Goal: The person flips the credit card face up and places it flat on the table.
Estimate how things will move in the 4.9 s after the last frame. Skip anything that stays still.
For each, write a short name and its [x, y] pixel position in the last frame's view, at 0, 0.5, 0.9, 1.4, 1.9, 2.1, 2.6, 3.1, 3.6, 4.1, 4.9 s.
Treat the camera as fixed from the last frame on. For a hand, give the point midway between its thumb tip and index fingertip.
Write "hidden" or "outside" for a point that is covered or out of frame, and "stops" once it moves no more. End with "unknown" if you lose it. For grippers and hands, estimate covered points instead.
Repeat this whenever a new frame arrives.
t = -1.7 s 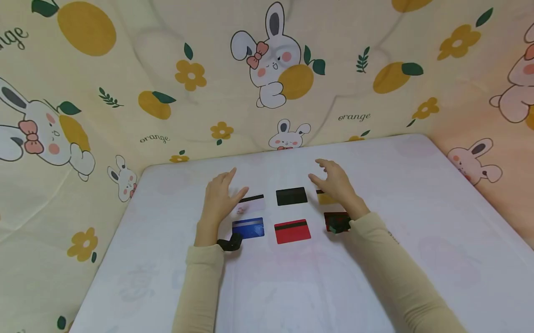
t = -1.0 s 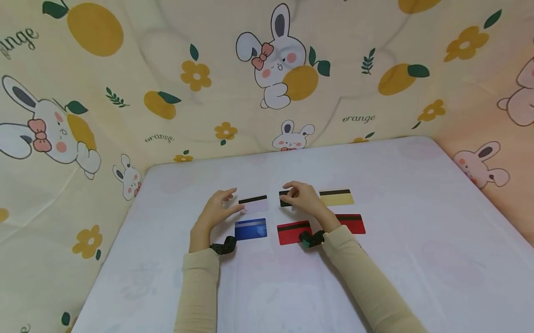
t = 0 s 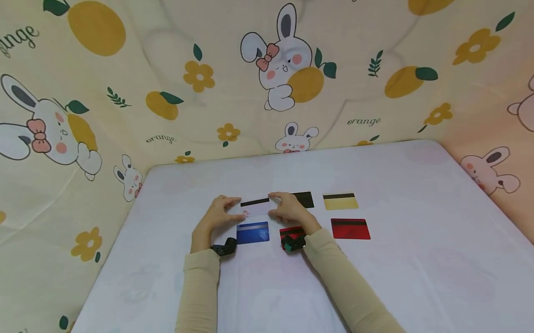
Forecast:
pale pink floral credit card: [255, 207] [256, 207] [256, 207] [256, 206] [255, 202] [255, 202] [254, 203] [254, 203] [255, 202] [254, 201] [250, 196]
left hand: [248, 208] [249, 208] [249, 208] [248, 208] [249, 207] [250, 205] [257, 200] [265, 202] [267, 202] [266, 201] [261, 196]

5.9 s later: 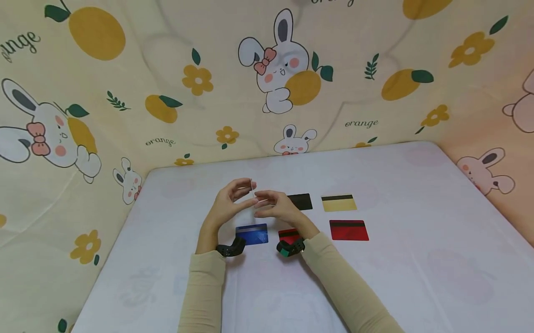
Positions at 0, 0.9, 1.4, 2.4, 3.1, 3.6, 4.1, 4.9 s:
pale pink floral credit card: [253, 193] [252, 191] [252, 191] [255, 197] [256, 200] [255, 203] [255, 204] [257, 207]
left hand: [258, 191] [257, 187] [257, 185] [252, 191] [250, 199] [248, 203] [249, 206] [250, 208]
right hand: [260, 204] [260, 206] [263, 206] [271, 205] stops

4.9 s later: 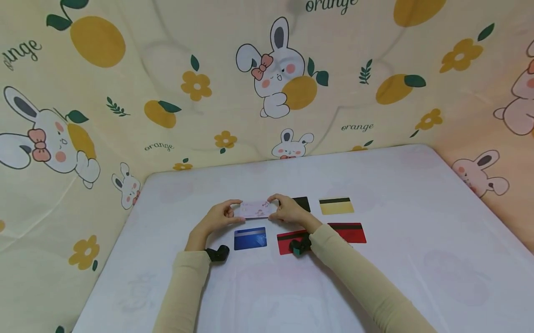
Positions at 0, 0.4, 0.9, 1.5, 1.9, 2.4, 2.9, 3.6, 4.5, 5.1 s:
left hand: [249, 211] [248, 212] [248, 212] [248, 212] [246, 212] [245, 219] [244, 230] [242, 239] [243, 238] [246, 243]
right hand: [273, 210] [272, 210] [272, 210] [272, 210] [272, 212] [270, 223] [269, 232] [269, 236] [269, 238] [271, 244]

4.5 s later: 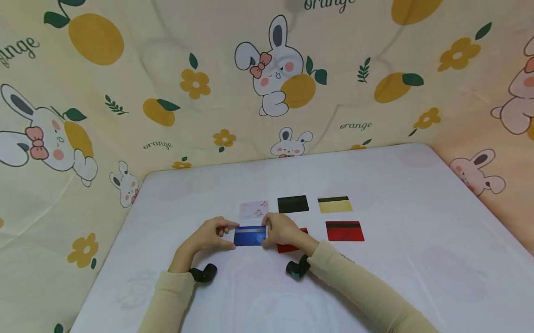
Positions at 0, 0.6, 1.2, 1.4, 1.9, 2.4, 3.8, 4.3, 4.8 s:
left hand: [242, 237] [245, 242] [247, 244] [247, 244] [244, 240] [245, 235] [262, 227] stops
right hand: [267, 237] [270, 242] [272, 242] [272, 241] [271, 236] [269, 230] [267, 227] [266, 229] [265, 224]

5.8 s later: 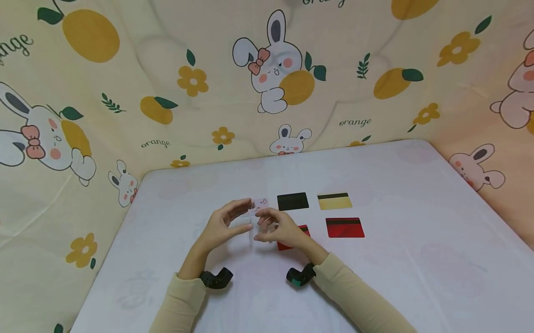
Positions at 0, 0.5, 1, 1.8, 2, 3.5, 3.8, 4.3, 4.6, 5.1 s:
blue VIP credit card: [251, 215] [251, 215] [250, 215] [250, 219] [251, 220] [248, 224] [248, 224] [249, 226] [250, 228] [252, 230]
left hand: [257, 214] [256, 211] [254, 210] [253, 214] [252, 214] [239, 223] [239, 224] [240, 227] [241, 229] [242, 232]

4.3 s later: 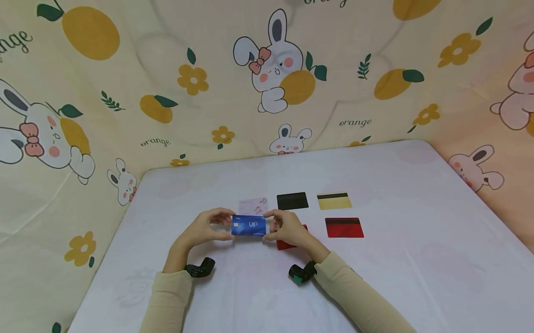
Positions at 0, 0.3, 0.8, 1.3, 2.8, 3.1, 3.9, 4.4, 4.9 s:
left hand: [239, 226] [241, 229] [242, 232] [244, 235] [243, 236] [244, 235] [253, 228] [271, 218] [280, 209]
right hand: [268, 228] [270, 229] [270, 230] [271, 231] [272, 229] [272, 230] [279, 223] [292, 214] [302, 206]

